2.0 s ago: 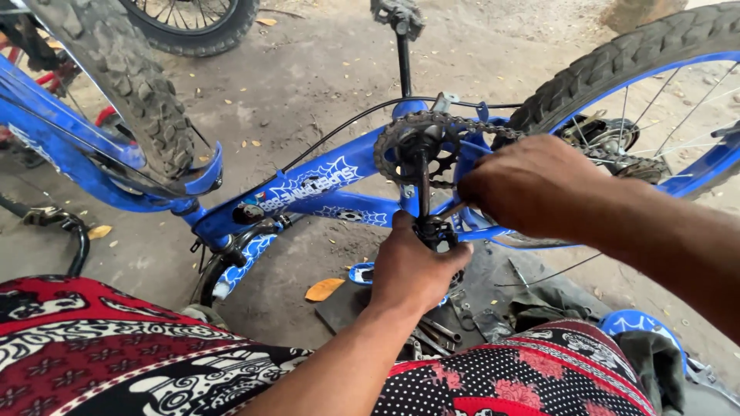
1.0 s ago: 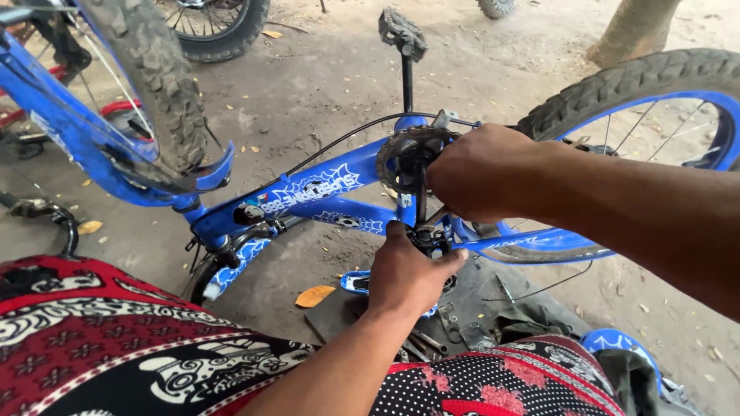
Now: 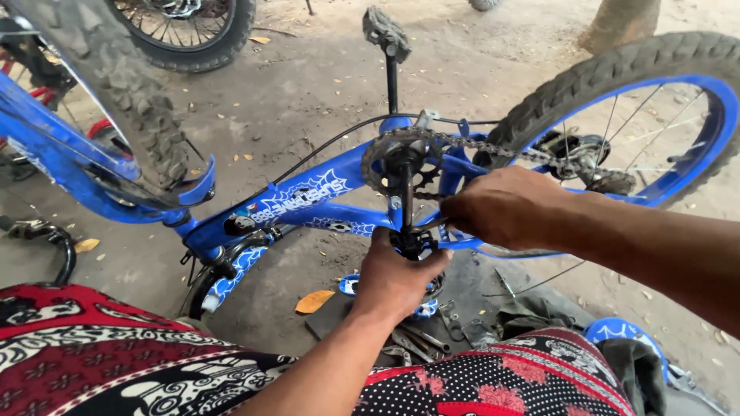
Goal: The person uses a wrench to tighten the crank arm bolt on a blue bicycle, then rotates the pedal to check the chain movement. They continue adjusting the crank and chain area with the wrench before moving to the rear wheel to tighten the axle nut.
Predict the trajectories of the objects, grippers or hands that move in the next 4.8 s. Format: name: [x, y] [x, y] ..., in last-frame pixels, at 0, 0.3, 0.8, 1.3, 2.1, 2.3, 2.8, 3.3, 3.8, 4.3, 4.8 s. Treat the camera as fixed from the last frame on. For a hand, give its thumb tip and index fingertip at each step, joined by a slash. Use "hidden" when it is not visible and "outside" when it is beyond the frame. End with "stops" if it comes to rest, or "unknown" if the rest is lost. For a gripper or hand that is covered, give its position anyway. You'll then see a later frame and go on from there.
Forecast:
metal wrench: [439, 223] [442, 224] [447, 212] [469, 244] [458, 229] [454, 241] [451, 229] [450, 232] [446, 235] [437, 236] [439, 237]
black bicycle pedal and crank: [415, 245] [412, 245] [421, 249] [424, 252] [420, 250] [418, 249] [415, 265] [416, 260] [418, 269] stops
left hand: [450, 253]/[408, 226] [446, 255]/[406, 232] [453, 258]/[412, 231] [442, 245]/[397, 214] [448, 268]/[389, 225] [444, 255]/[407, 224] [424, 254]/[434, 254] [418, 250]/[419, 235] [423, 242]/[418, 246] [417, 242]/[417, 249] [413, 244]/[411, 252]
right hand: [461, 225]/[454, 219] [460, 232]/[460, 223] [465, 212]/[482, 211] [490, 255]/[474, 259] [475, 240]/[464, 232] [467, 251]/[456, 247] [465, 240]/[450, 226] [456, 243]/[453, 233] [454, 248]/[458, 242] [447, 241]/[459, 243] [450, 225]/[465, 255]

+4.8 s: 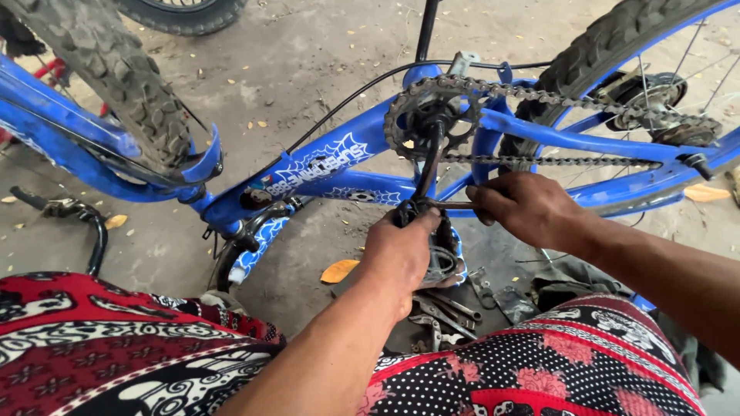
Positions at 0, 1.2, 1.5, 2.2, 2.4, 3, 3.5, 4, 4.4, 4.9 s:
metal wrench: [462, 206] [479, 203] [471, 207] [466, 212] [471, 212] [497, 195] [480, 206] [471, 209] [476, 206] [494, 181]
black bicycle pedal and crank: [432, 243] [458, 242] [447, 240] [442, 240] [450, 241] [473, 234] [460, 237] [446, 240] [448, 237] [453, 234]
left hand: [433, 215]/[431, 223] [458, 205]/[468, 222] [446, 204]/[461, 224] [437, 201]/[463, 224] [449, 202]/[470, 223] [476, 200]/[457, 211] [461, 199]/[455, 222] [447, 206]/[458, 222] [451, 199]/[463, 220] [454, 199]/[465, 214]
right hand: [474, 192]/[491, 224] [489, 189]/[495, 195] [478, 191]/[483, 196] [470, 226]/[465, 216] [482, 226]/[474, 213] [519, 209]/[507, 208] [496, 224]/[491, 220] [483, 226]/[479, 224] [490, 219]/[485, 211] [538, 174]/[529, 177]

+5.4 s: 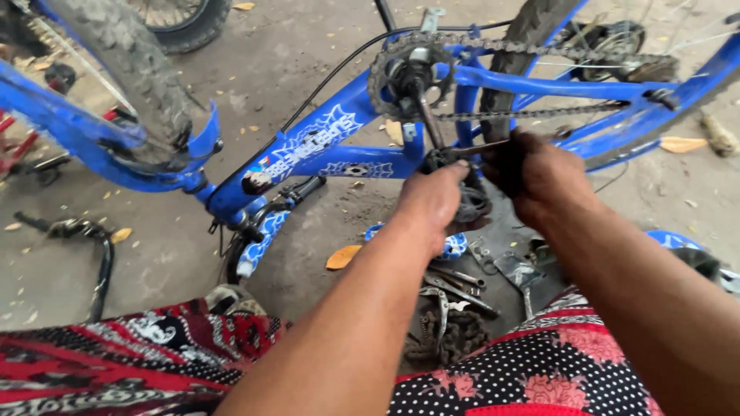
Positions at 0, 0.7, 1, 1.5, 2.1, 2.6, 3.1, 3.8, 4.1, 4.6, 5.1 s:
metal wrench: [486, 147] [515, 150] [504, 122] [490, 113] [480, 114] [482, 124] [477, 124] [477, 125] [473, 131] stops
black bicycle pedal and crank: [465, 194] [438, 197] [439, 199] [444, 202] [445, 203] [444, 206] [444, 203] [435, 199] [430, 202] stops
left hand: [463, 160]/[471, 165] [438, 167]/[448, 182] [437, 167]/[447, 183] [441, 167]/[453, 178] [439, 168]/[446, 173] [433, 165]/[438, 179] [431, 164]/[434, 167] [426, 169]/[437, 176] [421, 171]/[434, 179] stops
right hand: [513, 133]/[498, 138] [531, 132]/[518, 138] [510, 114]/[489, 126] [484, 100]/[468, 116] [460, 108]/[454, 130] [502, 82]/[486, 111] [494, 85]/[477, 117] [493, 92]/[474, 122] [495, 100]/[472, 128] [493, 102]/[460, 136] [495, 100]/[462, 132]

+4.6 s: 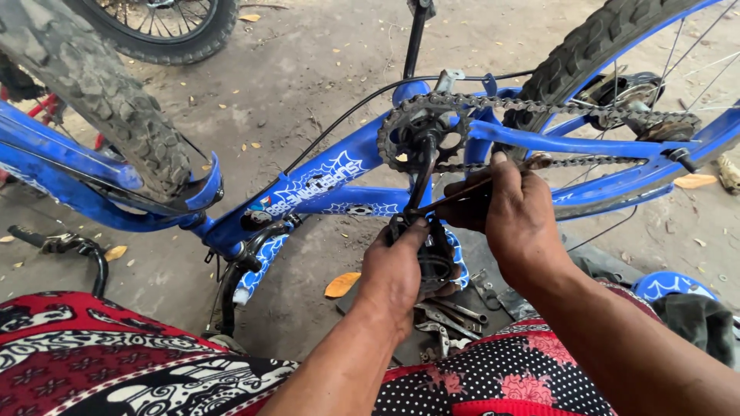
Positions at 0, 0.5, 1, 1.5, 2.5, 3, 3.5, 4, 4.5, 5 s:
metal wrench: [479, 185] [481, 184] [479, 186] [484, 179] [479, 182] [479, 187] [480, 188] [503, 154] [490, 247] [545, 286]
black bicycle pedal and crank: [432, 255] [431, 256] [431, 259] [441, 253] [436, 253] [432, 260] [429, 257] [433, 248] [423, 244] [423, 244]
left hand: [422, 220]/[436, 224] [421, 221]/[436, 225] [420, 222]/[432, 231] [431, 219]/[440, 226] [422, 220]/[436, 226] [421, 223]/[433, 230] [418, 222]/[430, 225] [424, 210]/[435, 222] [343, 222]/[362, 232] [354, 249]/[369, 257]
right hand: [501, 155]/[466, 185] [503, 154]/[467, 182] [499, 160]/[468, 184] [503, 149]/[473, 172] [500, 150]/[469, 173] [495, 157]/[466, 182] [496, 159]/[469, 184] [518, 120]/[491, 151] [469, 252]/[462, 244] [535, 287]/[524, 295]

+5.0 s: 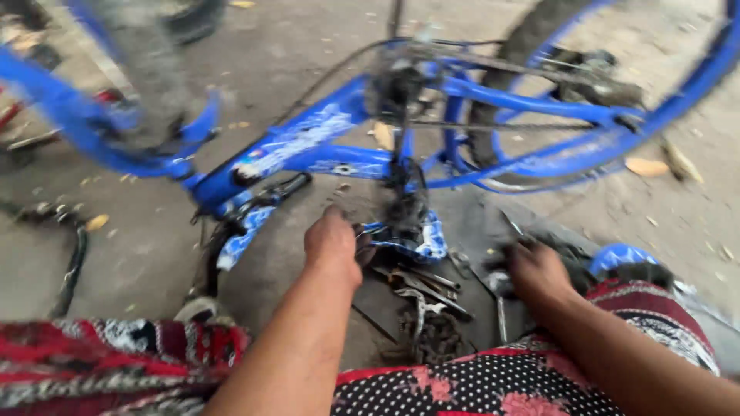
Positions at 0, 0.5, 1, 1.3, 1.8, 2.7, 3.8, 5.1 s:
black bicycle pedal and crank: [407, 202] [407, 202] [407, 202] [407, 202] [407, 202] [345, 173] [509, 91] [480, 50]
left hand: [339, 206]/[353, 215] [345, 220]/[355, 218] [339, 189]/[348, 192] [334, 167]/[333, 158] [318, 146]/[288, 108] [311, 155]/[287, 101] [317, 150]/[289, 96] [309, 165]/[289, 107]
right hand: [507, 244]/[498, 255] [491, 257]/[497, 247] [398, 262]/[407, 237] [430, 222]/[448, 196] [394, 239]/[432, 218] [324, 203]/[363, 151] [497, 120]/[524, 94] [444, 88]/[448, 83]

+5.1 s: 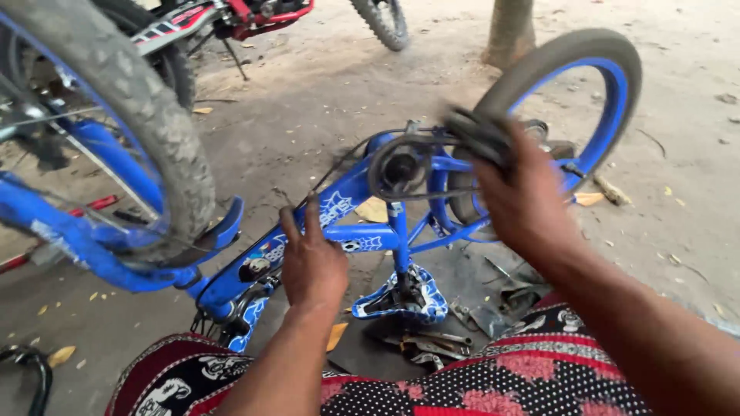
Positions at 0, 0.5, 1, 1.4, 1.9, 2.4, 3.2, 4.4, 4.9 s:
black bicycle pedal and crank: [480, 138] [405, 261] [393, 259] [391, 258] [403, 262] [410, 262] [414, 258] [417, 260] [420, 258]
left hand: [332, 248]/[310, 198] [338, 238]/[316, 185] [335, 237]/[317, 184] [336, 237]/[312, 185] [336, 238]/[310, 183] [336, 239]/[310, 186] [333, 240]/[306, 183] [337, 240]/[310, 183] [341, 238]/[313, 184]
right hand: [461, 169]/[462, 164] [389, 254]/[381, 225] [416, 295]/[408, 251] [404, 293]/[400, 246] [407, 297]/[407, 250] [415, 298]/[415, 242] [419, 296]/[421, 246] [417, 294]/[425, 244] [420, 292]/[428, 242]

